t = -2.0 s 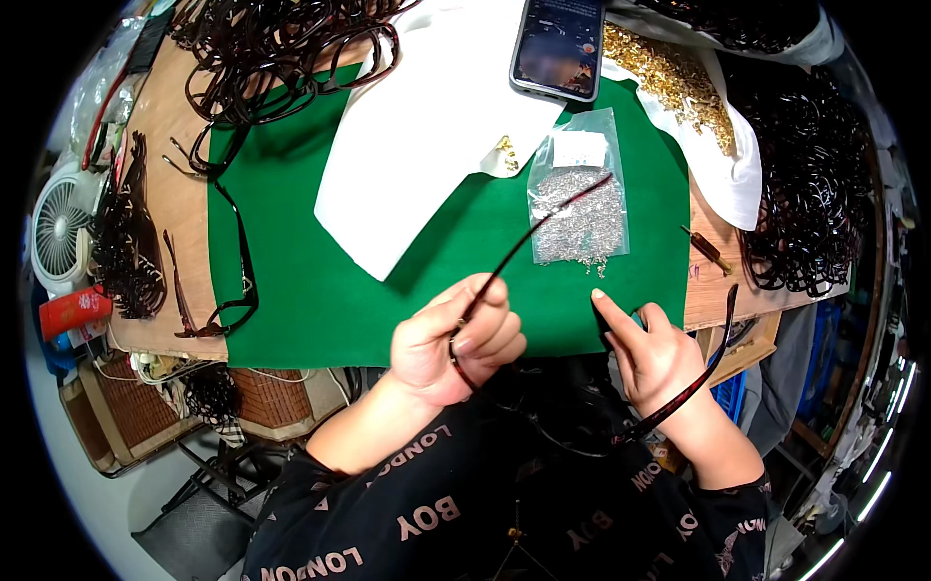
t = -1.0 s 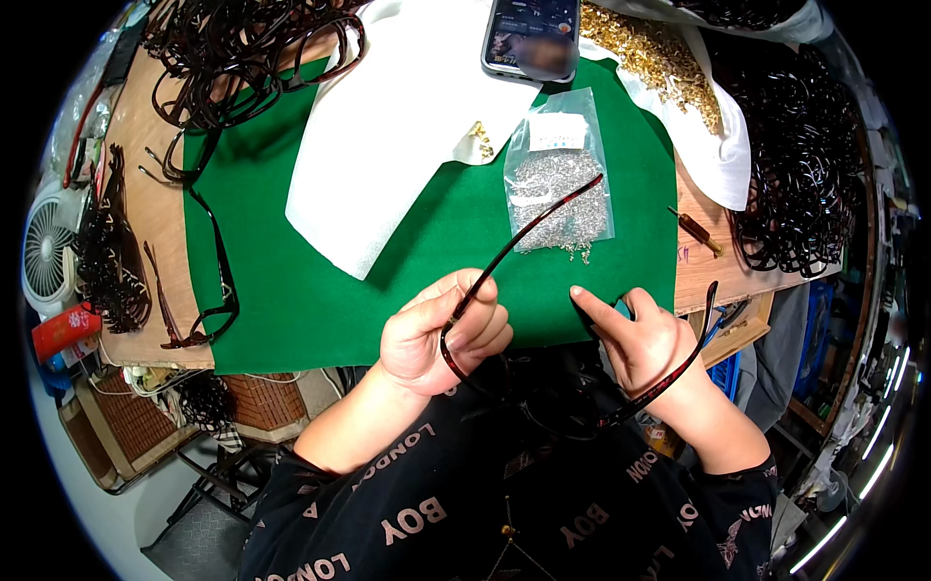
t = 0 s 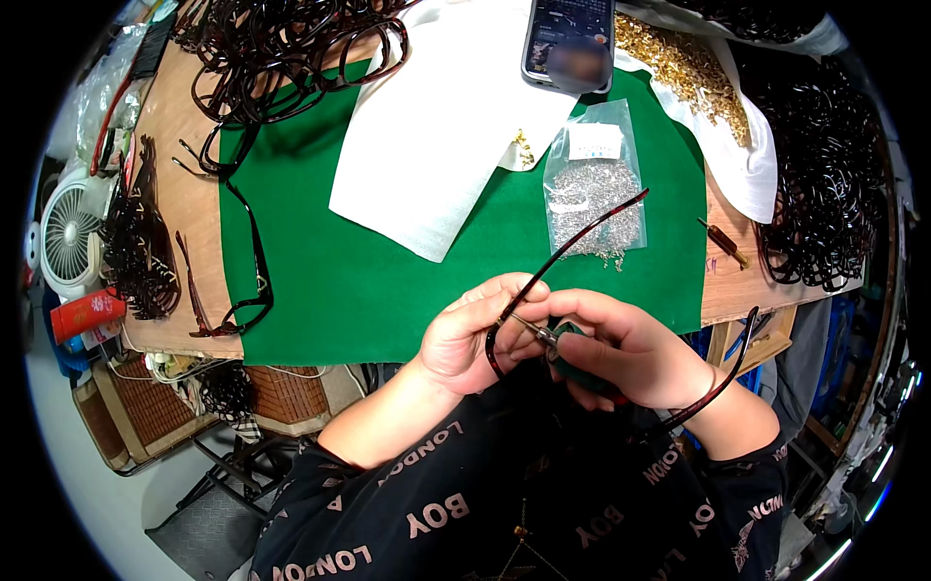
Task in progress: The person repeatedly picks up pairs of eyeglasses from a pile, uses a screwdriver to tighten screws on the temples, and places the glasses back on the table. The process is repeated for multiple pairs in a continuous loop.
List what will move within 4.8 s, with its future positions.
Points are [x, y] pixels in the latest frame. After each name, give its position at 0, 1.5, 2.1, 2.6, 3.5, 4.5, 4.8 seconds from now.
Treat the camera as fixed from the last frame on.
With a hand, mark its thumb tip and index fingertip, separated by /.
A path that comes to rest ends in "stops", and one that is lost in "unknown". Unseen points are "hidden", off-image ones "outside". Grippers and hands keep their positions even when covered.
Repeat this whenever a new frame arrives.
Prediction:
green and red electric screwdriver: [579, 369] [611, 306] [604, 331] [655, 290] [647, 294] [632, 304] [579, 365]
dark tortoiseshell eyeglasses: [564, 414] [249, 363] [208, 271] [209, 274] [212, 283] stops
dark tortoiseshell eyeglasses: hidden hidden hidden [266, 106] [240, 382] [548, 413] [554, 416]
left hand: [491, 289]/[536, 284] [283, 362]/[264, 350] [243, 231]/[216, 204] [251, 98]/[240, 83] [178, 450]/[155, 410] [484, 283]/[525, 242] [486, 295]/[505, 231]
right hand: [557, 345]/[525, 319] [605, 280]/[582, 268] [597, 329]/[583, 316] [648, 301]/[642, 265] [628, 318]/[608, 276] [613, 321]/[593, 281] [557, 337]/[521, 312]

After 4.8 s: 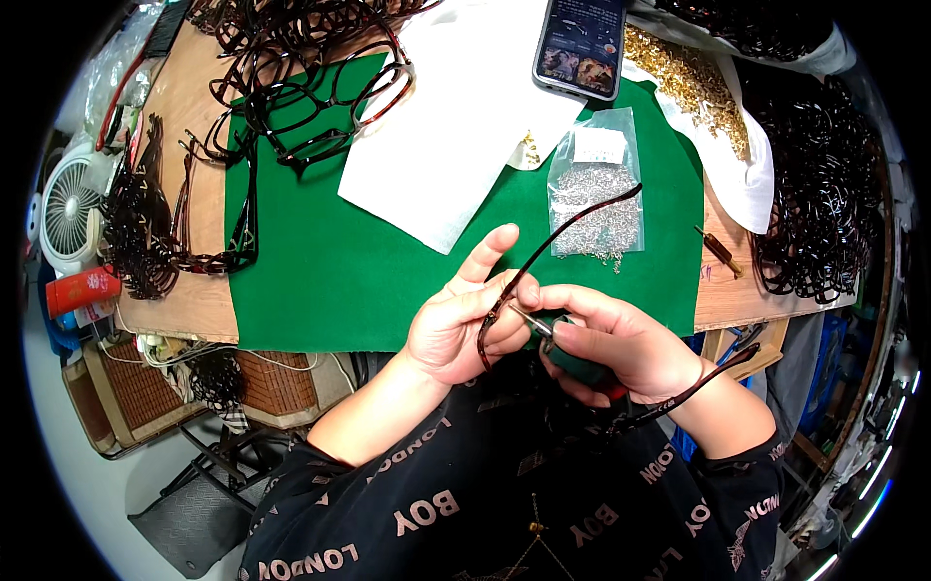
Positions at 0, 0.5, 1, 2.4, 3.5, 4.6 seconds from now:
green and red electric screwdriver: [576, 360] [577, 367] [629, 295] [635, 306] [572, 369] [594, 322]
dark tortoiseshell eyeglasses: [550, 410] [550, 410] [384, 310] [546, 399] [552, 412] [210, 313]
left hand: [488, 288]/[509, 226] [494, 296]/[529, 247] [291, 247]/[292, 198] [476, 279]/[510, 294] [486, 289]/[534, 284] [236, 286]/[223, 276]
right hand: [556, 331]/[521, 307] [554, 324]/[535, 331] [620, 301]/[632, 267] [626, 305]/[618, 268] [547, 333]/[515, 324] [592, 297]/[567, 286]

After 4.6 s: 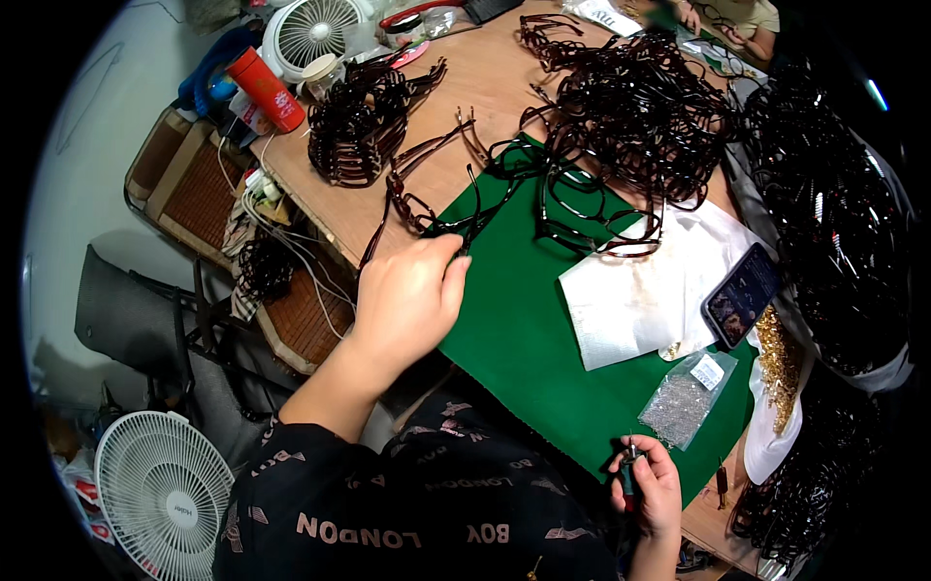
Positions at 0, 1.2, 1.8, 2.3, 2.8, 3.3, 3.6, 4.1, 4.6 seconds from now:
green and red electric screwdriver: [627, 474] [657, 475] [617, 487] [613, 484] [615, 483] [652, 467] [648, 468] [646, 466] [657, 472]
dark tortoiseshell eyeglasses: [599, 235] [531, 370] [575, 502] [579, 505] [586, 500] [572, 381] [542, 346] [438, 367] [581, 484]
left hand: [461, 260]/[454, 242] [425, 340]/[448, 333] [607, 400]/[641, 383] [602, 407]/[639, 391] [603, 410]/[637, 403] [576, 364]/[590, 320] [552, 398]/[570, 382] [325, 391]/[362, 368] [596, 380]/[609, 404]
right hand: [640, 457]/[626, 441] [640, 478]/[654, 451] [631, 454]/[605, 434] [621, 453]/[600, 444] [623, 459]/[607, 448] [645, 468]/[664, 451] [641, 475]/[658, 450] stops

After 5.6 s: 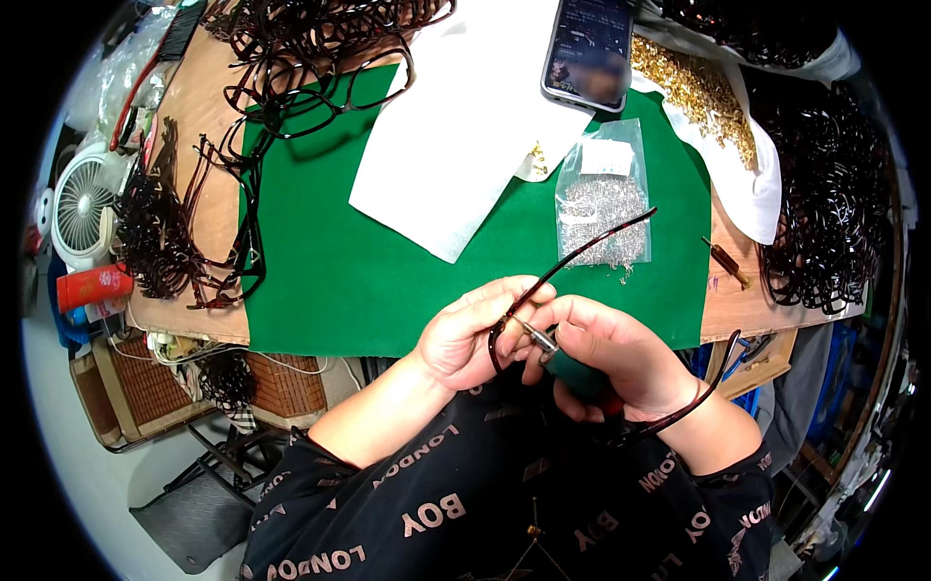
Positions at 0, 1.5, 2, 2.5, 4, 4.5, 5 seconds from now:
green and red electric screwdriver: [576, 372] [609, 326] [600, 329] [638, 315] [573, 378] [616, 301] [595, 314]
dark tortoiseshell eyeglasses: [564, 415] [233, 285] [239, 287] stops
dark tortoiseshell eyeglasses: [340, 99] [340, 99] [340, 99] [299, 277] [552, 420] [460, 368] [408, 289]
left hand: [495, 288]/[547, 289] [288, 275]/[258, 267] [296, 143]/[238, 111] [147, 307]/[136, 214] [488, 300]/[540, 296] [362, 260]/[405, 249] [476, 332]/[477, 302]
right hand: [563, 325]/[535, 337] [606, 288]/[581, 285] [597, 324]/[573, 288] [632, 326]/[625, 281] [551, 353]/[523, 335] [605, 313]/[615, 281] [594, 329]/[584, 287]

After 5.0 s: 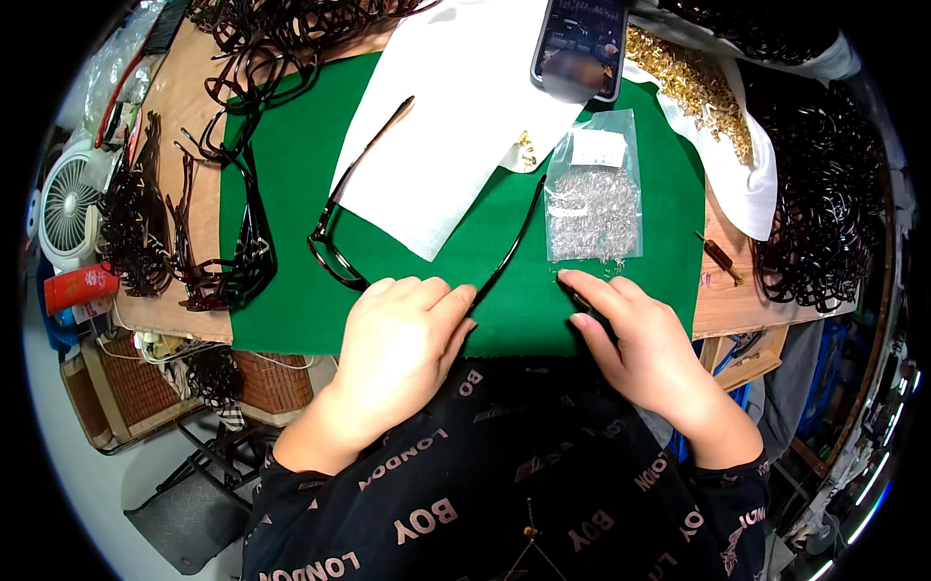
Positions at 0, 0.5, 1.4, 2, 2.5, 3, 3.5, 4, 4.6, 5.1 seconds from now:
green and red electric screwdriver: [588, 308] [601, 304] [545, 370] [598, 359] [586, 327] [594, 330] [586, 325] [592, 328] [603, 322] [603, 303]
dark tortoiseshell eyeglasses: [393, 282] [412, 404] [531, 416] [519, 393] [266, 328] hidden hidden hidden hidden hidden
stack of dark eyeglasses: [227, 276] [227, 276] [227, 276] [227, 276] [227, 276] [228, 257] [105, 125] hidden hidden hidden
dark tortoiseshell eyeglasses: hidden hidden hidden hidden hidden [264, 108] [264, 108] [269, 93] [287, 297] [291, 320]
left hand: [463, 326]/[465, 296] [257, 372]/[292, 351] [449, 289]/[505, 285] [419, 375]/[491, 284] [299, 332]/[293, 301] [238, 299]/[226, 258] [114, 147]/[108, 133] [234, 118]/[226, 101] [157, 190]/[175, 153] [162, 431]/[124, 373]
right hand: [586, 323]/[577, 279] [584, 331]/[566, 290] [521, 327]/[486, 320] [596, 317]/[547, 316] [582, 292]/[551, 288] [582, 290]/[554, 292] [585, 288]/[553, 293] [594, 295]/[562, 292] [611, 318]/[589, 283] [592, 319]/[575, 276]

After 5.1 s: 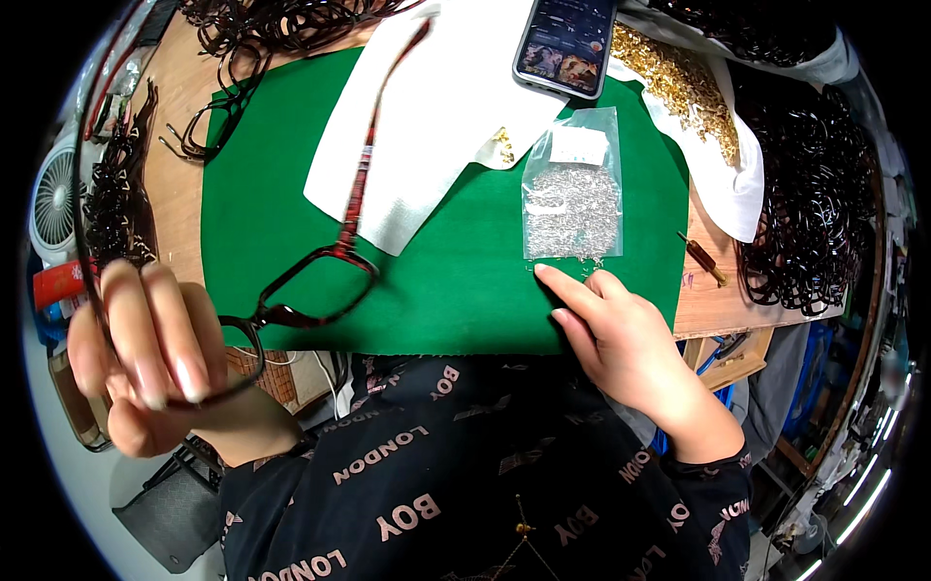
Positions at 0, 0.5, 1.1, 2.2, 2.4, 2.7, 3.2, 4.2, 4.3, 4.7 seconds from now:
green and red electric screwdriver: [582, 302] [586, 286] [529, 370] [579, 290] [585, 289] [590, 281] [585, 280] [501, 367] [506, 371] [566, 316]
dark tortoiseshell eyeglasses: [259, 317] [422, 403] [504, 412] [328, 291] [310, 277] [313, 273] [252, 365] [492, 409] [491, 414] [172, 282]
left hand: [137, 426]/[101, 369] [244, 342]/[273, 305] [431, 290]/[485, 282] [214, 240]/[241, 210] [278, 256]/[263, 209] [398, 292]/[393, 248] [158, 425]/[133, 375] [427, 272]/[475, 278] [434, 274]/[481, 277] [214, 298]/[204, 280]
right hand: [570, 318]/[553, 274] [576, 313]/[550, 267] [504, 336]/[465, 318] [563, 317]/[545, 277] [570, 316]/[551, 276] [577, 307]/[552, 266] [572, 309]/[546, 270] [479, 322]/[450, 318] [484, 324]/[456, 320] [560, 275]/[530, 267]

